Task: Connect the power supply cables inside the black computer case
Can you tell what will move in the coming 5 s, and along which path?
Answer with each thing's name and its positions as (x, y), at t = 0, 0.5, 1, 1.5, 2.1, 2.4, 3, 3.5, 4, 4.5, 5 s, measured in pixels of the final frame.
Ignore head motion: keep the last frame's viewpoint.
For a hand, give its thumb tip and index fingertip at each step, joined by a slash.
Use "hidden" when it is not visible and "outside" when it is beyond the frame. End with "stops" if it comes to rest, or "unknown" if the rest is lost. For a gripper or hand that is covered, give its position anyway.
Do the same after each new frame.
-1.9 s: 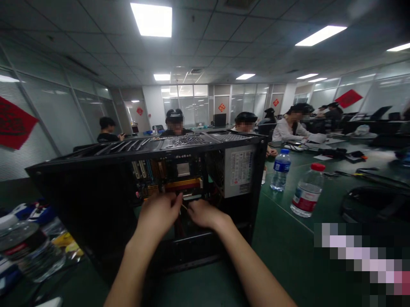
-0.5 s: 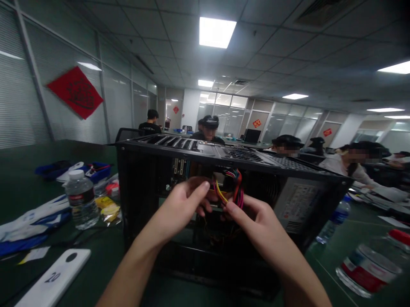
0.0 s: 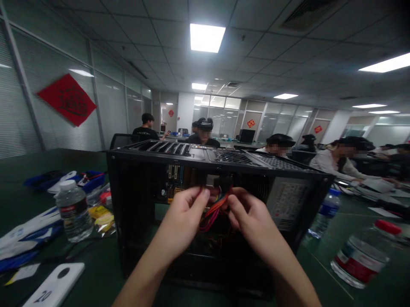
multicolored power cable bundle with black connector: (217, 205) (229, 207) (237, 206) (238, 211) (245, 213) (239, 213) (208, 220) (205, 217) (205, 216) (206, 216) (201, 216)
left hand: (213, 190)/(220, 193) (224, 204)/(224, 220) (226, 211)/(228, 224) (227, 213)/(227, 223) (233, 219)/(229, 234) (227, 216)/(222, 227) (201, 214)/(199, 224) (201, 213)/(197, 222) (202, 212)/(198, 220) (203, 212)/(199, 218) (203, 209)/(198, 212)
right hand: (221, 198)/(217, 201) (233, 195)/(235, 211) (234, 203)/(230, 209) (238, 200)/(231, 207) (243, 202)/(237, 211) (240, 197)/(234, 201) (211, 204)/(211, 212) (209, 207)/(210, 216) (208, 205)/(209, 209) (213, 207)/(211, 202) (210, 209)/(210, 203)

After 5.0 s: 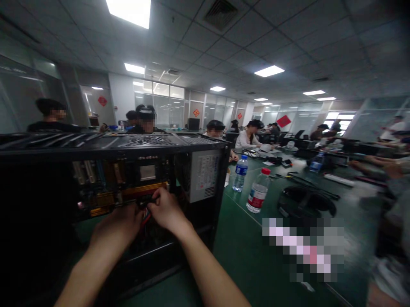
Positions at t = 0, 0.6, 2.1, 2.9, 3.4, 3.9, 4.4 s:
multicolored power cable bundle with black connector: (145, 217) (155, 215) (157, 215) (156, 216) (156, 212) (152, 217) (154, 218)
left hand: (146, 209)/(143, 213) (154, 219)/(148, 224) (152, 220)/(149, 224) (152, 218)/(149, 221) (153, 212)/(148, 217) (147, 208)/(149, 213) (147, 207)/(150, 214)
right hand: (155, 205)/(156, 199) (163, 205)/(157, 203) (165, 214)/(161, 215) (162, 213)/(162, 215) (162, 212)/(161, 213) stops

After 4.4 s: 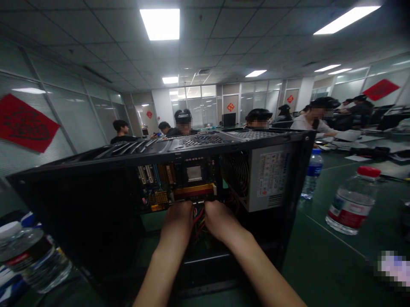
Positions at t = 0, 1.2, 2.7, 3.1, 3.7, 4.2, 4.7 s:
multicolored power cable bundle with black connector: (199, 218) (198, 219) (203, 233) (208, 223) (198, 212) (206, 221) (194, 221)
left hand: (191, 207)/(194, 214) (190, 208)/(193, 209) (197, 228)/(196, 230) (199, 229)/(198, 233) (191, 201)/(195, 217) (180, 211)/(186, 200) (176, 200)/(174, 167)

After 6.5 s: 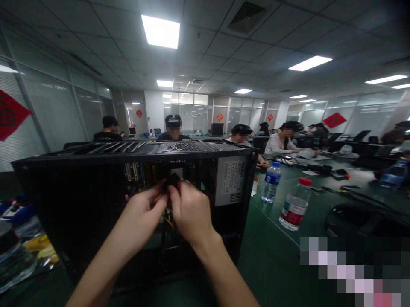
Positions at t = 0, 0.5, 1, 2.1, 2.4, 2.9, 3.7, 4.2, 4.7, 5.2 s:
multicolored power cable bundle with black connector: (170, 200) (175, 221) (176, 219) (176, 220) (173, 221) (174, 222) (174, 218) (172, 216) (177, 215) (176, 220)
left hand: (172, 193)/(175, 186) (172, 211)/(171, 222) (170, 208)/(169, 211) (168, 212)/(169, 219) (169, 211)/(169, 217) (169, 211)/(170, 215) (171, 209)/(171, 216) (167, 211)/(170, 217) (170, 206)/(170, 204) (173, 210)/(171, 210)
right hand: (172, 187)/(172, 191) (181, 201)/(182, 212) (179, 203)/(183, 215) (180, 209)/(177, 214) (171, 206)/(171, 210) (172, 205)/(173, 208) (173, 202)/(174, 205) (171, 203)/(172, 209) (176, 211)/(181, 222) (181, 212)/(185, 220)

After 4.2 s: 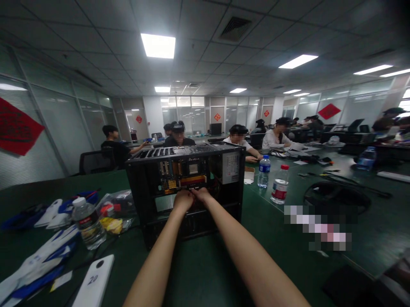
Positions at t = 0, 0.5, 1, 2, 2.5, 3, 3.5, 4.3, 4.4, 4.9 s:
left hand: (189, 194)/(191, 199) (192, 189)/(191, 189) (195, 191)/(193, 193) (201, 221)/(185, 224) (202, 222)/(189, 222) (197, 220)/(187, 222) (190, 237)/(191, 219) (188, 243)/(189, 225) (187, 243)/(187, 224) (188, 235)/(179, 217)
right hand: (191, 190)/(192, 194) (197, 193)/(201, 200) (201, 192)/(203, 199) (200, 208)/(208, 212) (202, 209)/(210, 211) (201, 206)/(208, 210) (202, 218)/(210, 212) (213, 221)/(211, 209) (213, 220)/(211, 210) (213, 212)/(218, 210)

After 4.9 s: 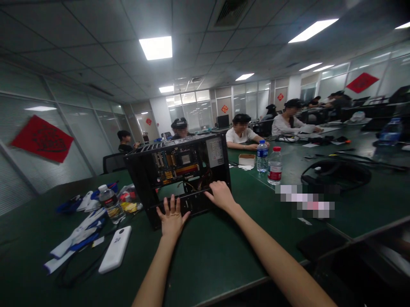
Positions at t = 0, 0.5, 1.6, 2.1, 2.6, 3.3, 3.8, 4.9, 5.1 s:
multicolored power cable bundle with black connector: (191, 186) (191, 186) (189, 186) (191, 182) (194, 166) (193, 165) (200, 164) (197, 164) (193, 165)
left hand: (186, 211)/(178, 197) (178, 212)/(177, 197) (177, 211)/(177, 197) (177, 211)/(177, 198) (194, 169)/(196, 172) (191, 161)/(192, 160) (202, 166)/(202, 157) (194, 161)/(197, 169) (193, 161)/(194, 165)
right hand: (205, 192)/(211, 190) (204, 192)/(210, 191) (190, 198)/(191, 197) (185, 169)/(183, 172) (192, 148)/(187, 154) (199, 142)/(182, 148) (211, 144)/(191, 151) (203, 143)/(184, 159) (197, 143)/(183, 162)

